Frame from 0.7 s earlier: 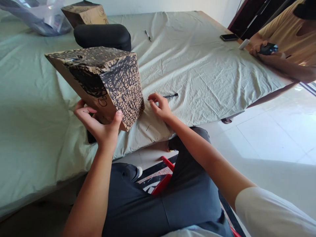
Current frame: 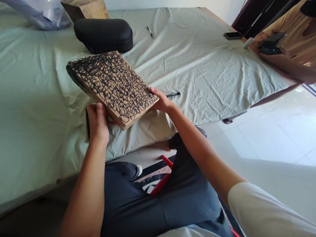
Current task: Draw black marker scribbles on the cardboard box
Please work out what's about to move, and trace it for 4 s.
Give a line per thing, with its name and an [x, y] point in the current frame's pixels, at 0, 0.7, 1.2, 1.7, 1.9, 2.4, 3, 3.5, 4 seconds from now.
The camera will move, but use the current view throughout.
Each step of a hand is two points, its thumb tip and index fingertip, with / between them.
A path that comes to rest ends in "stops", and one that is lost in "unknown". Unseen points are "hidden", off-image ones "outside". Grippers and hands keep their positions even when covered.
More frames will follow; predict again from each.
scribbled cardboard box: hidden [126, 95] [125, 90] [126, 90] [126, 90] [126, 91] [132, 82] [128, 84] [123, 77]

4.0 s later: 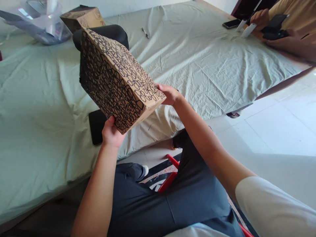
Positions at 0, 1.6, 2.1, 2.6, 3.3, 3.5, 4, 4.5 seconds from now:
scribbled cardboard box: [118, 80] [123, 84] [127, 84] [128, 80] [130, 82] [131, 83] [126, 82] [115, 86]
left hand: [112, 114]/[122, 114] [133, 125]/[103, 98] [136, 124]/[108, 99] [137, 124]/[110, 100] [138, 124]/[109, 104] [137, 124]/[108, 104] [140, 124]/[105, 102] [97, 113]/[94, 89]
right hand: [155, 87]/[140, 89] [152, 85]/[138, 90] [154, 83]/[144, 87] [157, 84]/[143, 88] [159, 90]/[144, 87] [161, 92]/[149, 91] [156, 95]/[142, 88] [149, 105]/[135, 77]

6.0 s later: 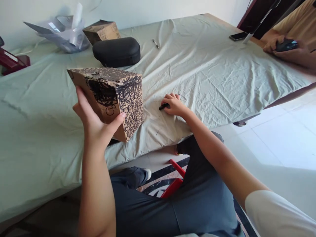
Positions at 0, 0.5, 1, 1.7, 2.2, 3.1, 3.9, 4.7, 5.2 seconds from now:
scribbled cardboard box: [113, 100] [115, 99] [119, 108] [126, 113] [122, 114] [122, 113] [120, 114] [118, 114] [113, 115]
black marker: [168, 103] [167, 102] [169, 99] [179, 84] [171, 112] [169, 122] [172, 115] [172, 110] [169, 80]
black marker cap: [162, 107] [156, 99] [157, 103] stops
left hand: [123, 120]/[77, 88] [127, 116]/[82, 84] [134, 115]/[88, 88] [152, 118]/[101, 102] [152, 124]/[101, 109] [142, 121]/[103, 109] [149, 120]/[96, 108] [148, 121]/[96, 106] [138, 120]/[85, 104]
right hand: [166, 107]/[161, 106] [158, 101]/[154, 99] [171, 108]/[158, 94] [152, 55]/[147, 72] [141, 105]/[144, 103] [138, 110]/[136, 108] [147, 106]/[144, 109] [145, 104]/[142, 106] [156, 77]/[159, 74]

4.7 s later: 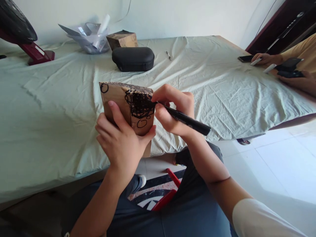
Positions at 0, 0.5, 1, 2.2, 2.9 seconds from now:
scribbled cardboard box: [128, 113] [123, 114] [122, 116] [121, 114] [121, 114]
black marker: [181, 117] [180, 89] [177, 103] [168, 110] [173, 110]
black marker cap: [164, 109] [164, 109] [164, 109] [156, 109] [163, 108]
left hand: [154, 124]/[110, 103] [145, 122]/[100, 100] [140, 126]/[93, 104] [139, 128]/[91, 103] [140, 127]/[93, 99]
right hand: [157, 108]/[155, 109] [169, 85]/[171, 82] [176, 108]/[174, 103] [158, 110]/[157, 107] [158, 107]/[164, 111]

